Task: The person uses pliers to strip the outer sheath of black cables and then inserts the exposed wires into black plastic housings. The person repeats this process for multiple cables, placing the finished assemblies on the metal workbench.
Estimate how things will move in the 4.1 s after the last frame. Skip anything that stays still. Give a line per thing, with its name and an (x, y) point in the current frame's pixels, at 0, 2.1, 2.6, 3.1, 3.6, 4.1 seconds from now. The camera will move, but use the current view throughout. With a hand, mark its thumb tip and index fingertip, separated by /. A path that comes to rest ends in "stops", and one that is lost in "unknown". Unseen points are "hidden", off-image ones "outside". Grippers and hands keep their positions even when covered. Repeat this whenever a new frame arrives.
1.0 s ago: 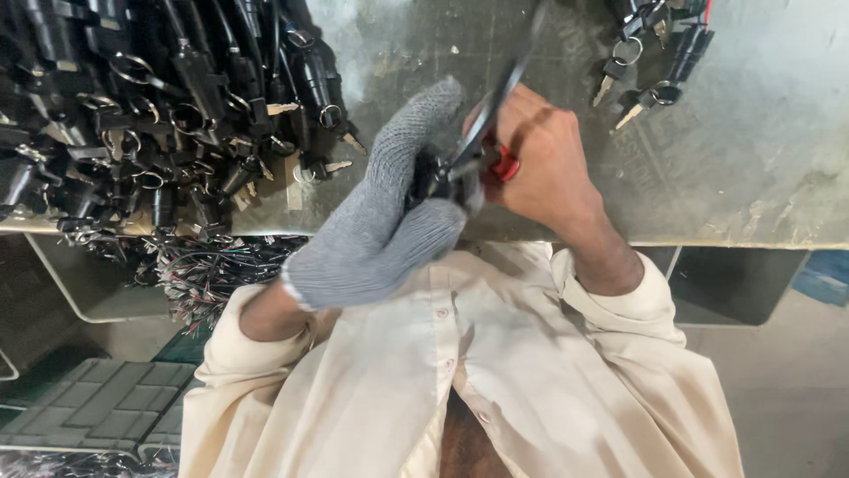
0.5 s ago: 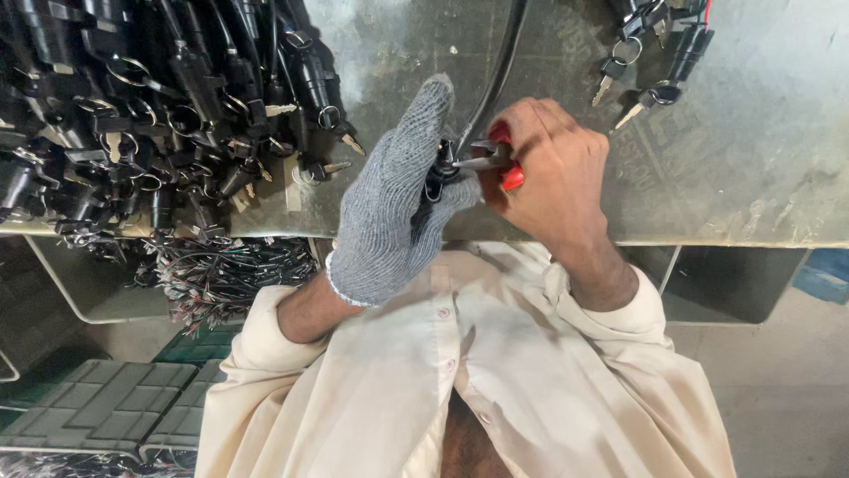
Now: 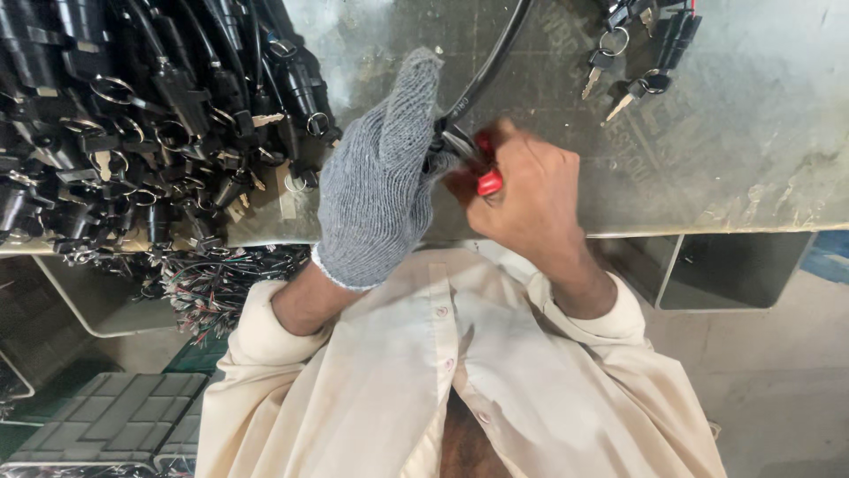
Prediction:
red and yellow needle-nose pliers: (483, 165) (481, 33) stops
black key switch with cable: hidden hidden hidden (485, 213) (510, 157) (453, 59)
small black plastic cap: hidden hidden hidden (321, 63) (480, 156) hidden
right hand: (463, 170)/(489, 143) outside outside (515, 237)/(505, 204) (484, 154)/(491, 108) (447, 70)/(475, 33)

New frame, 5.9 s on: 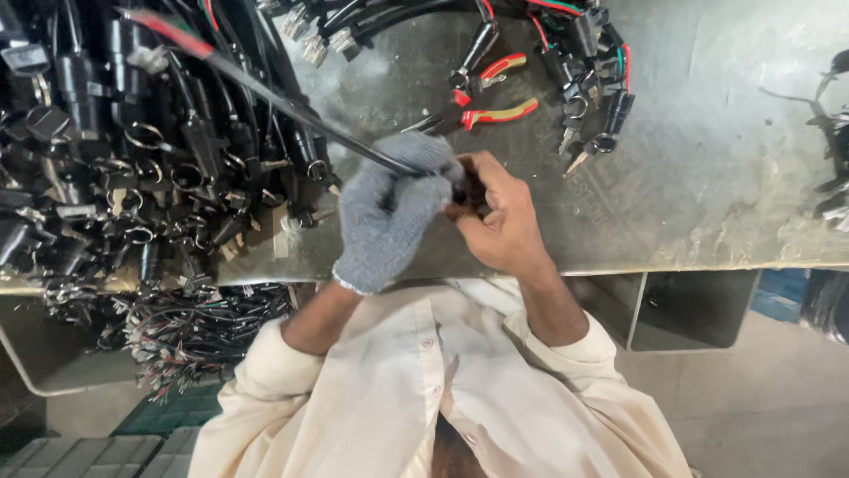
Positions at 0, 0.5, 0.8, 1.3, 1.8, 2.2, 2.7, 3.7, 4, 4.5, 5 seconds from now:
red and yellow needle-nose pliers: (475, 106) (475, 106) (475, 106) (475, 106) (475, 106) (475, 106) (475, 106) (475, 106) (466, 111) (454, 187) (464, 195)
black key switch with cable: (454, 183) (468, 185) (466, 186) (482, 178) (455, 193) (453, 240) (474, 222) (370, 168) (401, 167) (424, 195) (420, 209)
left hand: (453, 175)/(447, 143) (457, 202)/(411, 143) (455, 201)/(408, 141) (456, 215)/(441, 146) (455, 224)/(464, 167) (442, 248)/(452, 233) (456, 239)/(478, 203) (365, 168)/(372, 148) (386, 181)/(405, 161) (389, 239)/(399, 198) (414, 232)/(412, 171)
right hand: (455, 206)/(458, 186) (464, 198)/(471, 158) (459, 207)/(472, 165) (484, 194)/(462, 179) (451, 202)/(457, 190) (452, 263)/(431, 243) (475, 232)/(467, 214) (437, 158)/(453, 99) (467, 131)/(505, 88) (457, 194)/(447, 163) (444, 206)/(453, 180)

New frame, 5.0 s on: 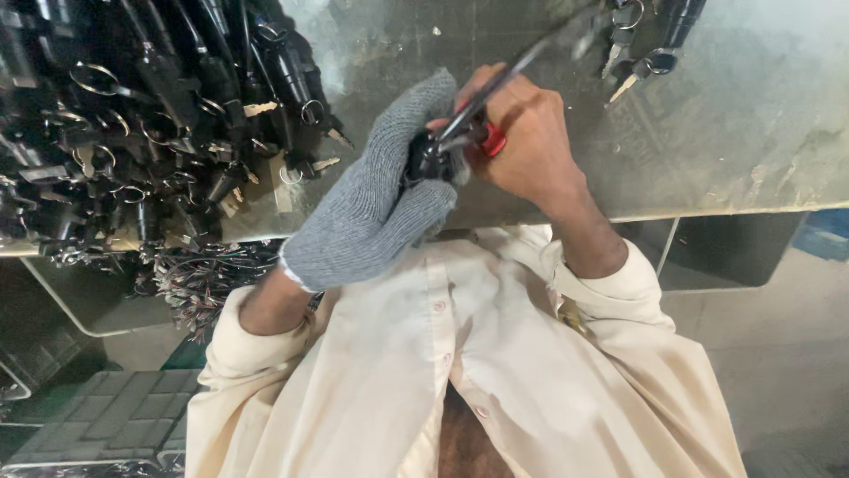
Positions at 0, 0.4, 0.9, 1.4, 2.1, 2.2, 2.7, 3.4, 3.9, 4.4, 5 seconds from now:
red and yellow needle-nose pliers: (486, 135) (484, 146) (487, 161) (501, 171) (489, 111) (486, 97) stops
black key switch with cable: (432, 151) (439, 145) (450, 137) (460, 188) hidden hidden hidden hidden hidden hidden hidden
black key switch with cable: hidden hidden hidden hidden hidden hidden (478, 81) (469, 194) (411, 140) (568, 263) (431, 121)
left hand: (426, 180)/(421, 104) (429, 172)/(424, 100) (423, 168)/(437, 90) (467, 221)/(478, 124) (166, 139)/outside unknown
right hand: (461, 145)/(472, 114) (469, 147)/(487, 121) (469, 168)/(489, 144) (445, 169)/(467, 145) unknown

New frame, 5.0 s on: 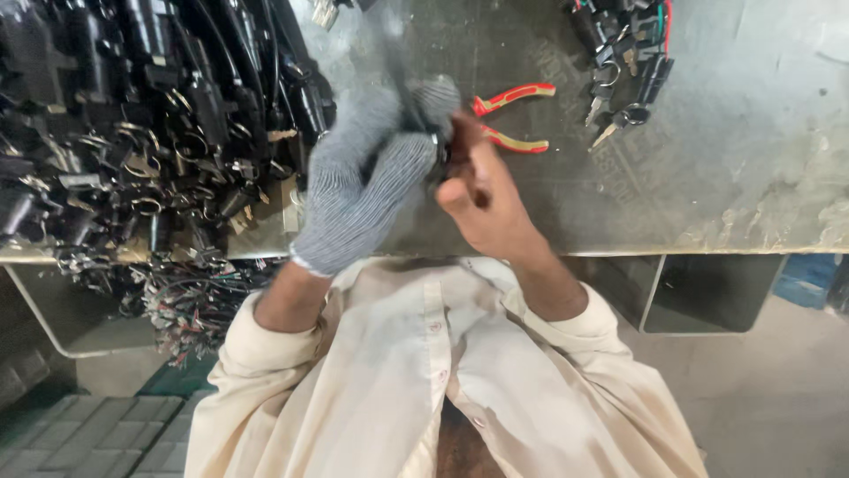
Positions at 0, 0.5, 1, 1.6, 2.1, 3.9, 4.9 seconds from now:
red and yellow needle-nose pliers: (491, 117) (491, 117) (491, 117) (491, 117) (491, 117) (481, 187) (470, 200)
black key switch with cable: (438, 143) (468, 154) (471, 164) (457, 157) (437, 172) (431, 198) (436, 182)
left hand: (425, 144)/(422, 127) (444, 171)/(402, 97) (467, 186)/(436, 118) (441, 198)/(450, 146) (429, 180)/(440, 176) (439, 204)/(435, 111) (430, 208)/(416, 133)
right hand: (452, 186)/(464, 127) (480, 187)/(483, 133) (470, 181)/(471, 144) (441, 171)/(442, 165) (437, 187)/(423, 183) (456, 192)/(465, 164) (452, 207)/(475, 181)

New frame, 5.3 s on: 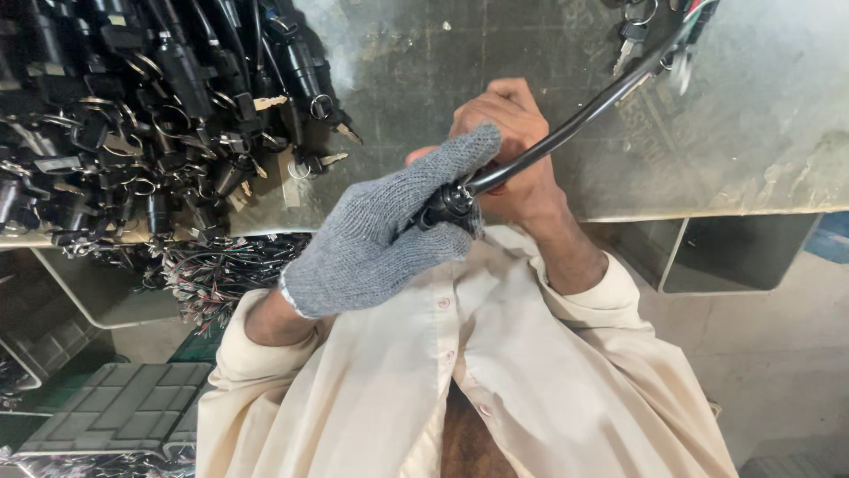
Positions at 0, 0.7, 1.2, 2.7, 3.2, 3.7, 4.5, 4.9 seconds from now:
red and yellow needle-nose pliers: (491, 183) (495, 37) stops
black key switch with cable: hidden hidden outside (563, 265) (511, 178) (456, 99) (479, 124) (479, 102)

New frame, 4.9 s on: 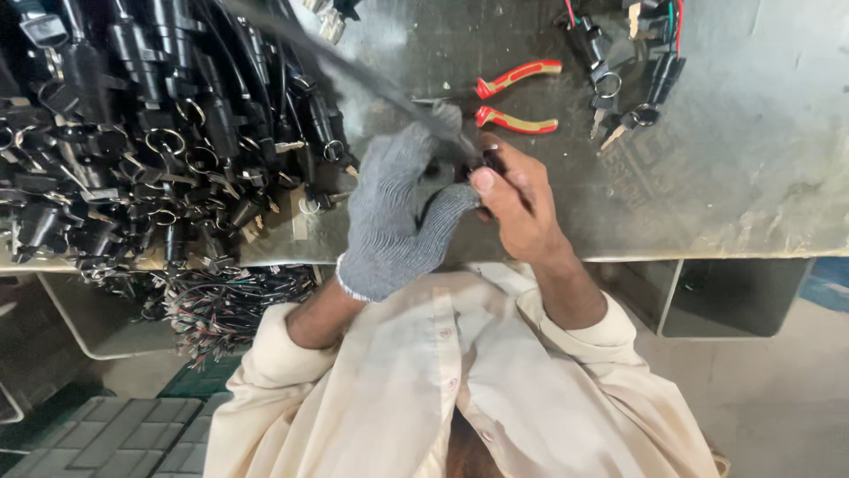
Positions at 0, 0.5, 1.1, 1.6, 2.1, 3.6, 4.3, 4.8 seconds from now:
red and yellow needle-nose pliers: (491, 102) (491, 102) (491, 102) (509, 154) (486, 179) (505, 214) (492, 205) (483, 112)
black key switch with cable: (475, 159) (475, 220) (407, 120) (449, 170) (438, 207) (456, 216) (455, 213) hidden
left hand: (477, 198)/(456, 127) (471, 238)/(485, 206) (413, 141)/(424, 108) (422, 179)/(436, 145) (445, 232)/(433, 150) (468, 234)/(457, 165) (463, 247)/(459, 163) unknown
right hand: (486, 182)/(470, 176) (492, 224)/(457, 174) (448, 163)/(483, 77) (479, 172)/(481, 130) (460, 181)/(475, 158) (506, 215)/(523, 195) (466, 192)/(489, 180) (485, 117)/(512, 82)

